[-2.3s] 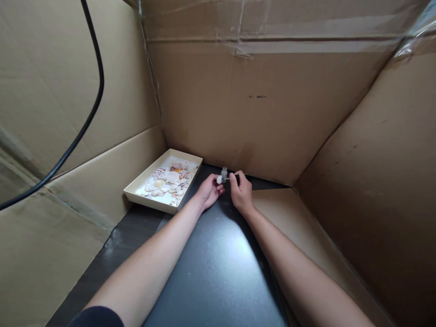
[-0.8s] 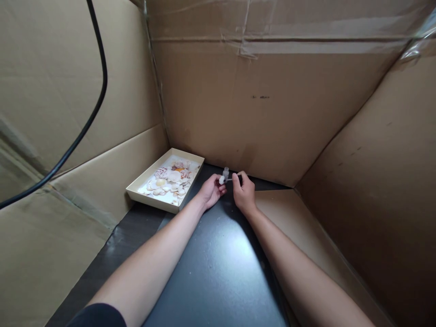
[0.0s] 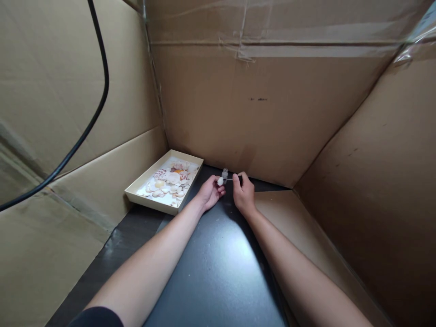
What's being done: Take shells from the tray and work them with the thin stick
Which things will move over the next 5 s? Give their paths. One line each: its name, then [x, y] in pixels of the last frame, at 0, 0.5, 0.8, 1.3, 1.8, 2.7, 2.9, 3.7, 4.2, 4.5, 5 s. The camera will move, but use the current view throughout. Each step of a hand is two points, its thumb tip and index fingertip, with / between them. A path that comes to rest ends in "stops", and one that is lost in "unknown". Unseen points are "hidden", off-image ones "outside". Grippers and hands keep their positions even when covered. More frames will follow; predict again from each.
right hand: [234, 175]/[233, 182] [233, 175]/[233, 183] [234, 175]/[233, 183] [233, 175]/[233, 183] [233, 176]/[232, 183] [234, 175]/[233, 182] [234, 175]/[233, 182] [234, 175]/[233, 183] [233, 175]/[232, 183] [233, 176]/[231, 184] [225, 179]/[224, 187]

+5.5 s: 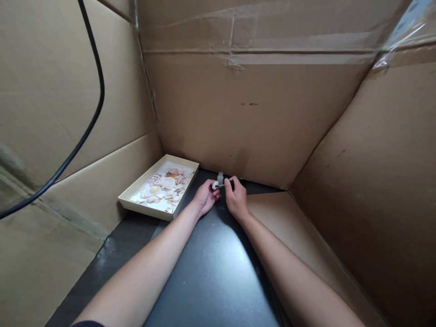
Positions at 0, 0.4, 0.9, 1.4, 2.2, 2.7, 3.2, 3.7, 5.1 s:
left hand: [216, 183]/[214, 185] [216, 183]/[214, 185] [216, 182]/[213, 186] [216, 181]/[216, 185] [213, 184]/[217, 182] [214, 183]/[219, 182] [216, 183]/[218, 181] [218, 187]/[218, 185] [218, 192]/[218, 188]

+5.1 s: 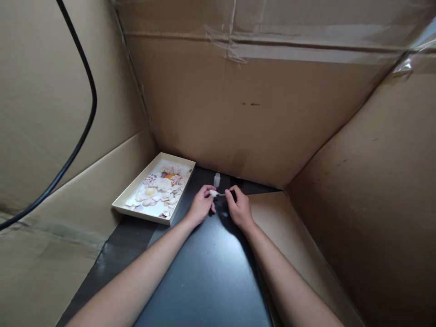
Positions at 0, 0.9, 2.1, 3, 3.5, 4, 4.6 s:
left hand: [215, 195]/[215, 191] [215, 200]/[216, 195] [168, 213]/[172, 219] [163, 202]/[163, 203] [168, 214]/[176, 217] [167, 215]/[174, 219] [164, 220]/[173, 224]

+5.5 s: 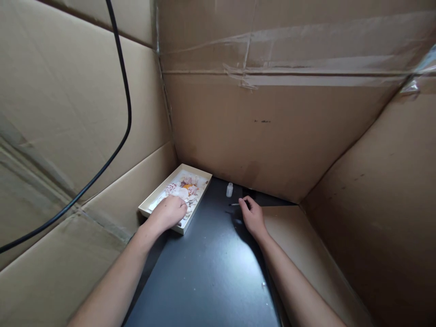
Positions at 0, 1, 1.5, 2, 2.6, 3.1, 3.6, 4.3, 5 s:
thin brush stick with black handle: [238, 204] [245, 201] [240, 183] [233, 181] [233, 183] [234, 180] [244, 199] [242, 205] [242, 204]
small white shell: hidden [223, 207] [228, 206] [233, 207] [235, 208] [234, 208] [231, 204] stops
left hand: [182, 207]/[179, 217] [229, 208]/[224, 205] [235, 205]/[233, 205] [235, 208]/[234, 206] [236, 210]/[236, 208] [236, 210]/[237, 207] [233, 208]/[232, 202] stops
right hand: [240, 198]/[240, 207] [250, 196]/[247, 205] [241, 178]/[242, 186] [232, 174]/[237, 181] [229, 177]/[234, 184] [233, 172]/[237, 181] [247, 192]/[248, 203] [247, 199]/[246, 207] [245, 199]/[245, 207]

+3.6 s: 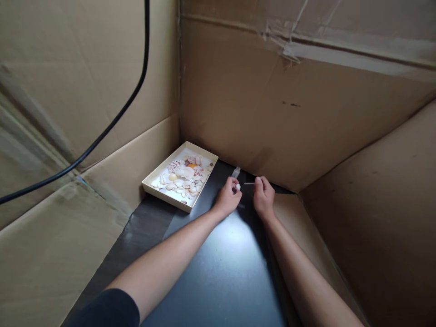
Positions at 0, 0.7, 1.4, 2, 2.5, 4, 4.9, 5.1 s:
right hand: [258, 177]/[256, 188] [257, 184]/[253, 192] [256, 184]/[253, 191] [255, 184]/[252, 192] stops

